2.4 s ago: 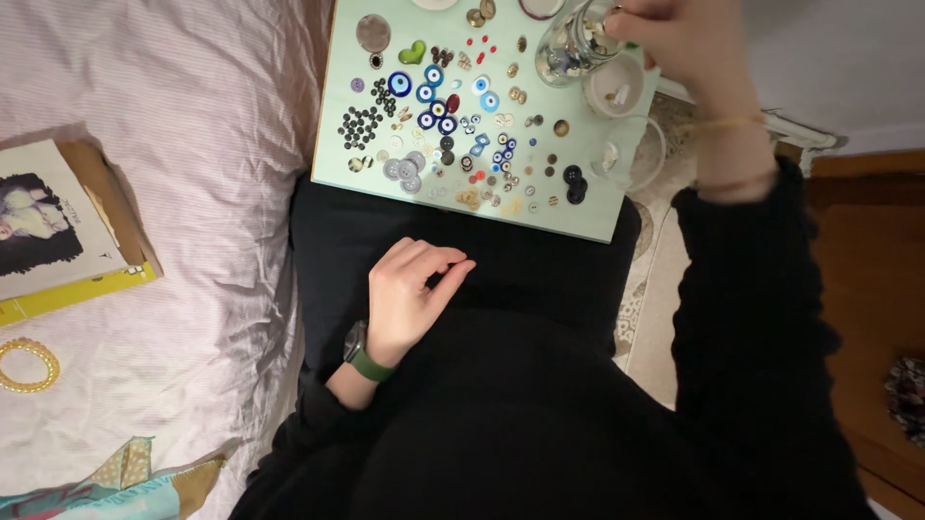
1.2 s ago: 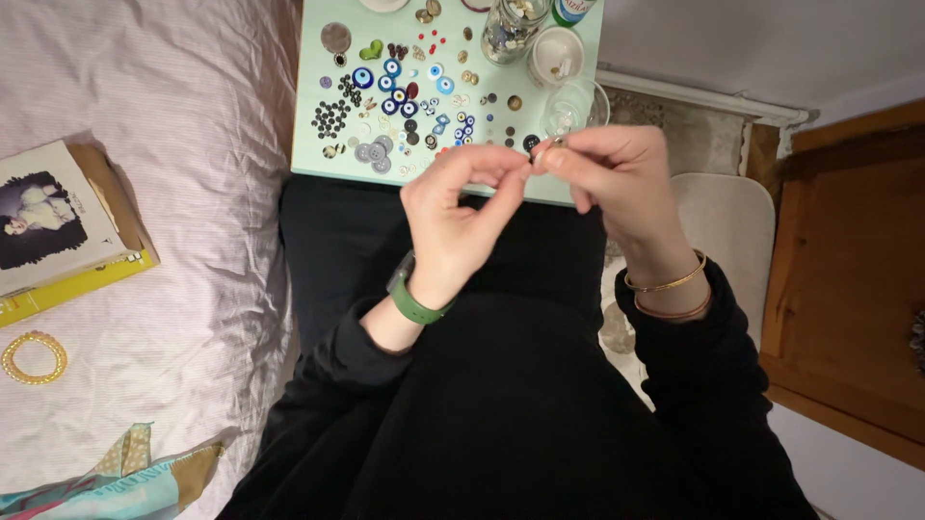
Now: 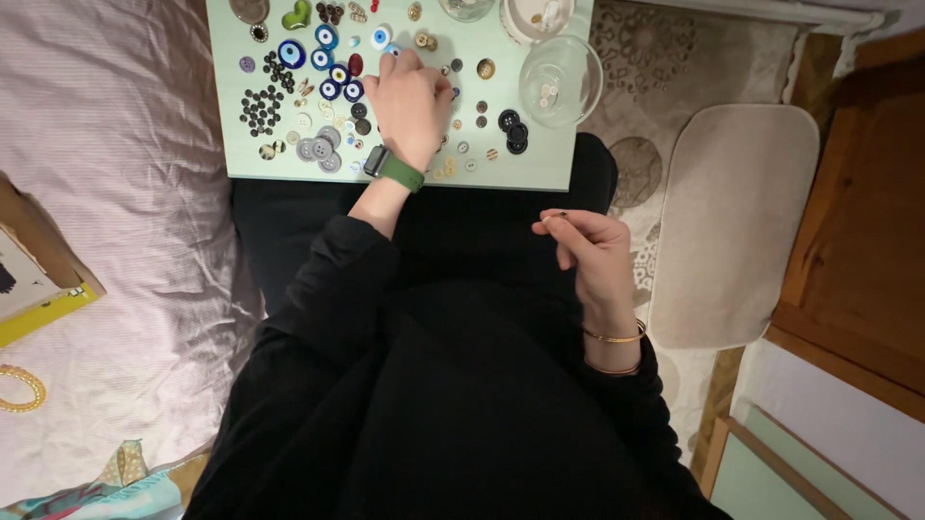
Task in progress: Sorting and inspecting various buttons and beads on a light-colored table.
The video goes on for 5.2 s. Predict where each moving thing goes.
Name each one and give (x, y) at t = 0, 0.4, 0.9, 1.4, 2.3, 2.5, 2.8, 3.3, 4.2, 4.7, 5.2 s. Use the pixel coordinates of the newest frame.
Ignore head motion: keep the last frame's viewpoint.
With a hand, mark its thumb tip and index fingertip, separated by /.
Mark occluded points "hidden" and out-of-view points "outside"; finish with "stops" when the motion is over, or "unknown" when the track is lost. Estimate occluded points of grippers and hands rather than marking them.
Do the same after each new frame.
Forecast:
small silver metal button: (562, 215) (545, 213) (524, 236) (566, 231) (574, 250) (556, 282) (540, 316) (482, 281) (443, 152) hidden hidden
tiny pale button: hidden hidden (512, 249) (552, 136) hidden hidden hidden hidden hidden hidden hidden
left hand: (443, 88)/(441, 88) (473, 188)/(462, 165) (499, 274)/(500, 258) (546, 141)/(538, 139) (569, 261)/(562, 251) (547, 290)/(543, 284) (530, 324)/(526, 316) (477, 293)/(475, 284) (441, 155)/(434, 157) (422, 224)/(411, 237) (418, 226)/(412, 229)
right hand: (555, 222)/(548, 213) (539, 221)/(529, 215) (523, 243)/(512, 242) (564, 241)/(556, 224) (598, 249)/(592, 231) (562, 288)/(570, 268) (540, 317)/(549, 299) (490, 286)/(492, 273) (497, 247)/(500, 232) (528, 189)/(533, 175) outside

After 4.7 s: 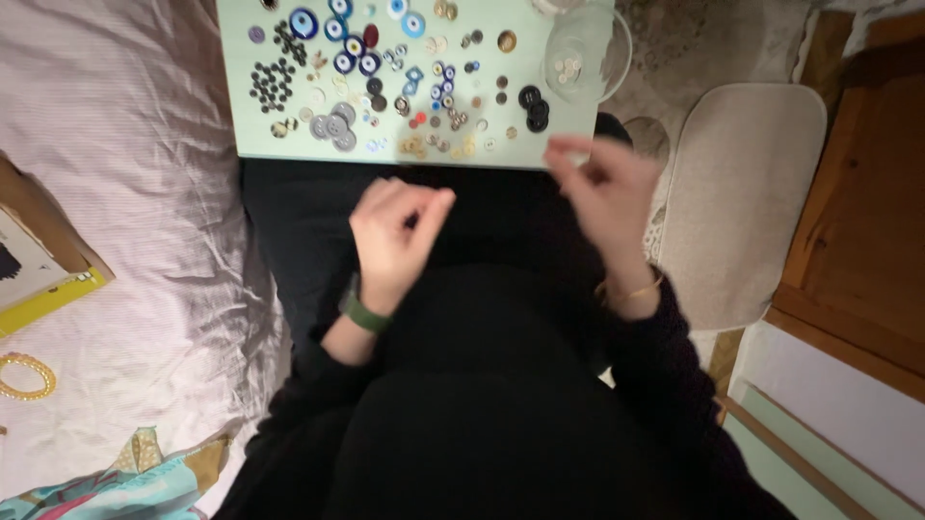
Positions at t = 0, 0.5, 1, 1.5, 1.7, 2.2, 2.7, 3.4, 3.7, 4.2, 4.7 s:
small white button: hidden hidden hidden hidden (514, 195) (528, 269) (423, 238) (437, 198) (461, 227) (310, 193) (299, 181)
left hand: (443, 190)/(432, 204) (442, 189)/(435, 192) (441, 156)/(434, 155) (473, 136)/(485, 111) (501, 190)/(521, 173) (512, 268)/(528, 254) (422, 248)/(427, 240) (434, 198)/(425, 196) (457, 231)/(449, 228) (307, 197)/(301, 198) (296, 183)/(293, 183)
right hand: (550, 154)/(555, 139) outside outside (538, 62)/(546, 43) (553, 200)/(531, 179) (522, 271)/(535, 256) (469, 293)/(474, 278) (467, 279)/(469, 265) (463, 280)/(465, 266) (472, 252)/(476, 233) (468, 248)/(470, 228)

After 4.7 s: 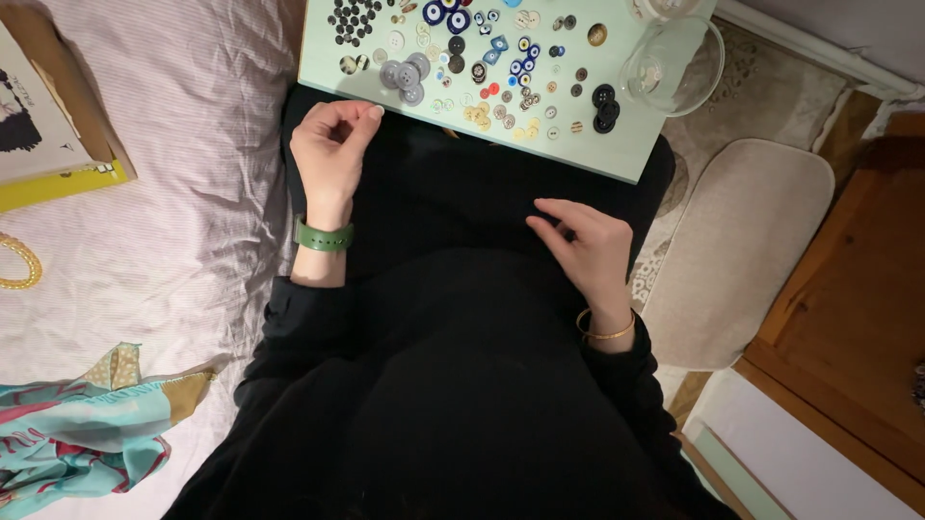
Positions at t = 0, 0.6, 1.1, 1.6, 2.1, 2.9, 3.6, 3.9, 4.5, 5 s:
small white button: (379, 110) (371, 33) hidden hidden hidden hidden hidden hidden hidden hidden
round gold button: hidden hidden hidden hidden hidden hidden hidden outside (610, 218) (601, 225)
left hand: (376, 111)/(371, 111) (362, 30)/(357, 34) (375, 29)/(368, 35) (395, 90)/(381, 104) (508, 201)/(495, 203) (488, 182)/(477, 184) (490, 182)/(481, 184) (522, 181)/(515, 172) (613, 260)/(638, 224) (595, 266)/(619, 231)
right hand: (533, 220)/(542, 199) (531, 214)/(539, 195) (535, 214)/(545, 196) (573, 194)/(586, 178) outside outside outside outside (629, 262)/(659, 258) (608, 262)/(645, 251)

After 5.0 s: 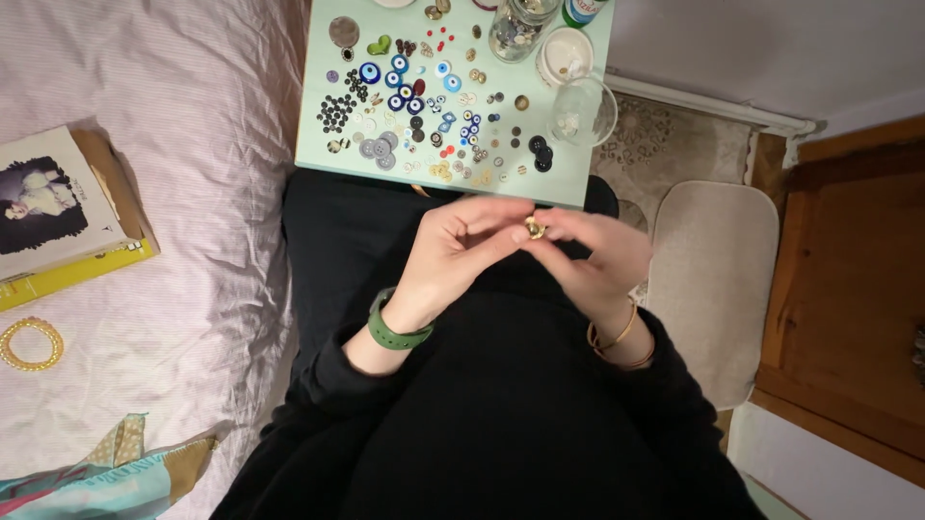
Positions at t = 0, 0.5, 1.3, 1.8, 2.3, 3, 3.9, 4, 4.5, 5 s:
round gold button: (535, 227) (479, 133) (411, 18) stops
tiny light bead: hidden hidden hidden hidden hidden hidden (546, 177) (563, 144) hidden hidden
small bronze metal button: hidden hidden hidden hidden hidden hidden (555, 183) (594, 185) (659, 204) (560, 234)
left hand: (514, 232)/(527, 204) (457, 130)/(459, 124) outside (455, 165)/(453, 158) (445, 157)/(443, 146) (451, 159)/(447, 150) (539, 173)/(540, 162) (561, 146)/(559, 141) (611, 101)/(608, 101) (556, 239)/(560, 224)
right hand: (528, 233)/(547, 214) (497, 205)/(510, 176) (522, 150)/(530, 126) outside outside outside (566, 193)/(569, 179) (597, 196)/(601, 183) (673, 209)/(668, 193) (567, 241)/(569, 225)

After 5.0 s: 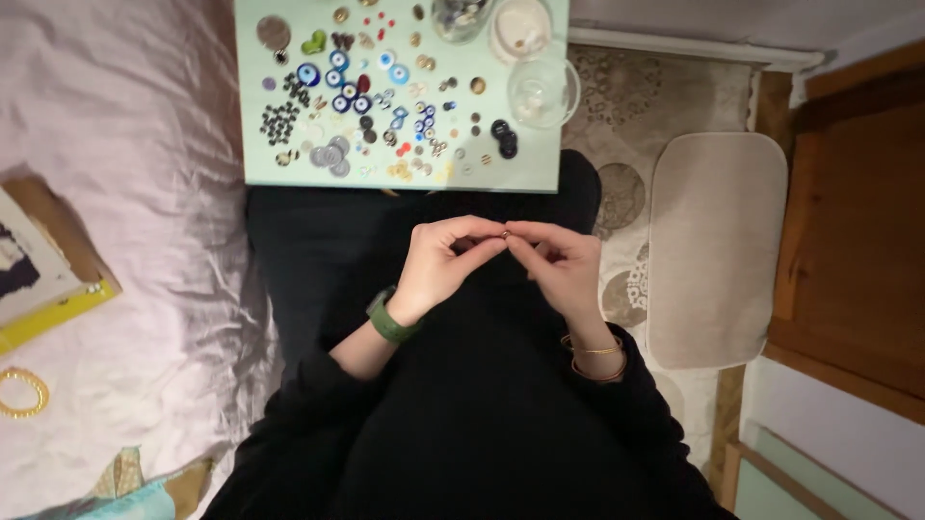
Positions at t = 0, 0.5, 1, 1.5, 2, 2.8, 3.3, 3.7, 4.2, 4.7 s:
small bronze metal button: (506, 234) (444, 153) (427, 90) (444, 94) stops
glossy white button: hidden hidden hidden hidden hidden hidden outside (452, 45) (425, 193) (420, 227)
dark gray button: hidden hidden hidden hidden hidden hidden hidden (442, 6) (434, 169) (487, 213)
left hand: (499, 241)/(502, 225) (434, 155)/(434, 149) (421, 79)/(417, 78) (402, 84)/(399, 83) (388, 200)/(389, 194) (344, 194)/(343, 184) (364, 194)/(363, 187) (378, 178)/(365, 157) (404, 220)/(396, 199) (400, 232)/(412, 219)
right hand: (515, 240)/(516, 223) (466, 225)/(468, 192) (475, 198)/(473, 178) (497, 173)/(498, 154) outside outside outside (451, 25)/(443, 9) (448, 177)/(436, 165) (499, 221)/(484, 215)

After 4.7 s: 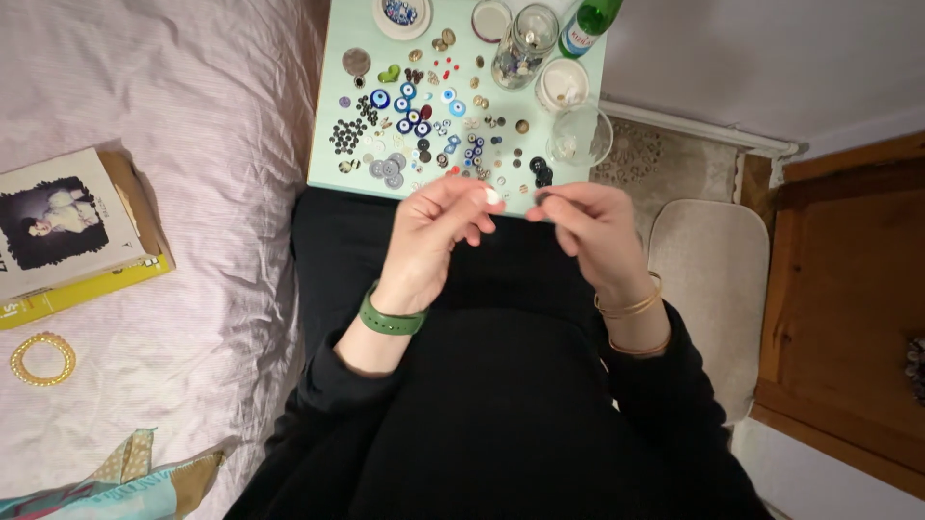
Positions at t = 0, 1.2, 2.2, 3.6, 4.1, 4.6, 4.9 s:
glossy white button: (491, 195) (368, 228) (341, 155) hidden hidden hidden hidden
dark gray button: (542, 196) (561, 244) (536, 236) (514, 270) (495, 233) (421, 168) (445, 154)
left hand: (474, 196)/(483, 188) (365, 228)/(367, 228) (342, 151)/(338, 153) (507, 274)/(506, 263) (488, 237)/(487, 233) (416, 174)/(414, 172) (439, 156)/(436, 151)
right hand: (553, 204)/(539, 198) (567, 248)/(565, 242) (540, 240)/(536, 234) (527, 275)/(524, 272) (525, 267)/(525, 256) (542, 254)/(539, 244) (537, 250)/(534, 240)

